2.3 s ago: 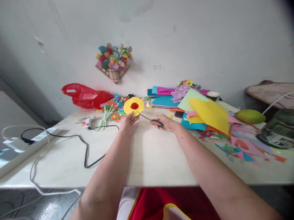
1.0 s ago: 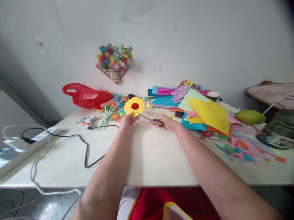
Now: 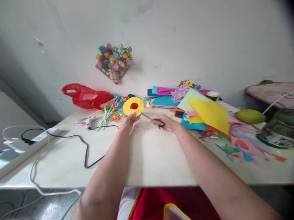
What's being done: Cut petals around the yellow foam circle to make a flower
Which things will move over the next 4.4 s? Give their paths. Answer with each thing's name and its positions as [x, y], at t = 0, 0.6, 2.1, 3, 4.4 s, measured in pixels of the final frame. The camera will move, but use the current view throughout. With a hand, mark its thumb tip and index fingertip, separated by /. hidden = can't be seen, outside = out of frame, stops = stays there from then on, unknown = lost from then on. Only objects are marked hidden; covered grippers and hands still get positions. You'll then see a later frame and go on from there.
yellow foam circle with red center: [134, 106] [132, 105] [130, 106] [130, 107] [141, 109]
black-handled scissors: [153, 120] [150, 119] [148, 119] [150, 116] [155, 112]
left hand: [136, 113]/[135, 110] [135, 111]/[133, 108] [135, 111]/[133, 108] [135, 112]/[134, 108] [144, 116]/[142, 111]
right hand: [151, 122]/[151, 125] [147, 124]/[148, 122] [145, 125]/[146, 123] [146, 120]/[148, 120] [149, 114]/[152, 111]

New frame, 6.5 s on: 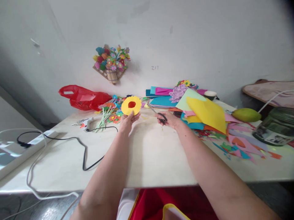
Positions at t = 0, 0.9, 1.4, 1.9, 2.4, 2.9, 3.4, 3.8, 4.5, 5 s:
black-handled scissors: [158, 114] [153, 121] [152, 121] [152, 120] [152, 120] [152, 120] [152, 120] [152, 120] [152, 120] [150, 119]
right hand: [155, 116]/[157, 118] [152, 124]/[154, 126] [151, 124]/[153, 126] [151, 124]/[153, 126] [151, 123]/[152, 126] [151, 123]/[151, 125] [152, 123]/[151, 125] [151, 123]/[151, 125] [152, 123]/[150, 125] [148, 122]/[149, 123]

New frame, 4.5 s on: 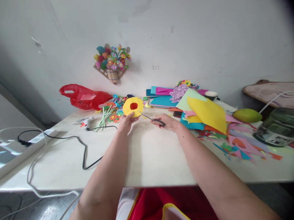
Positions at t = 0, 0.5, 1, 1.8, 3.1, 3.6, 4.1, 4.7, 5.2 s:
yellow foam circle with red center: [133, 106] [131, 105] [130, 105] [130, 106] [140, 107] [137, 106] [133, 105] stops
black-handled scissors: [153, 120] [150, 119] [148, 118] [147, 118] [154, 111] [154, 112] [155, 114] [153, 119] [152, 120]
left hand: [135, 113]/[135, 110] [135, 110]/[134, 108] [134, 110]/[134, 108] [134, 109]/[134, 108] [141, 114]/[140, 110] [139, 112]/[140, 110] [135, 111]/[133, 107] stops
right hand: [152, 123]/[151, 124] [149, 122]/[149, 123] [146, 124]/[147, 122] [144, 123]/[147, 123] [148, 113]/[151, 110] [150, 117]/[151, 113] [152, 116]/[154, 117] [153, 122]/[153, 125] [151, 123]/[152, 126]

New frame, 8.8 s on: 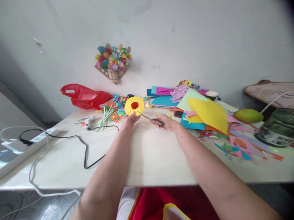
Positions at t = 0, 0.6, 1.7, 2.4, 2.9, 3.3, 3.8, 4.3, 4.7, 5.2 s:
yellow foam circle with red center: [135, 106] [134, 107] [131, 106] [131, 106] [131, 106] [131, 106] [132, 106] [131, 106] [138, 107] [141, 107]
black-handled scissors: [152, 120] [152, 120] [147, 118] [146, 118] [146, 118] [146, 117] [147, 117] [152, 114] [156, 111] [155, 111]
left hand: [136, 112]/[135, 108] [136, 113]/[136, 110] [136, 111]/[135, 109] [137, 111]/[135, 108] [137, 111]/[135, 108] [137, 111]/[135, 109] [135, 111]/[134, 108] [134, 110]/[133, 108] [139, 112]/[139, 110] [141, 113]/[142, 112]
right hand: [152, 122]/[150, 124] [152, 122]/[151, 124] [144, 123]/[145, 122] stops

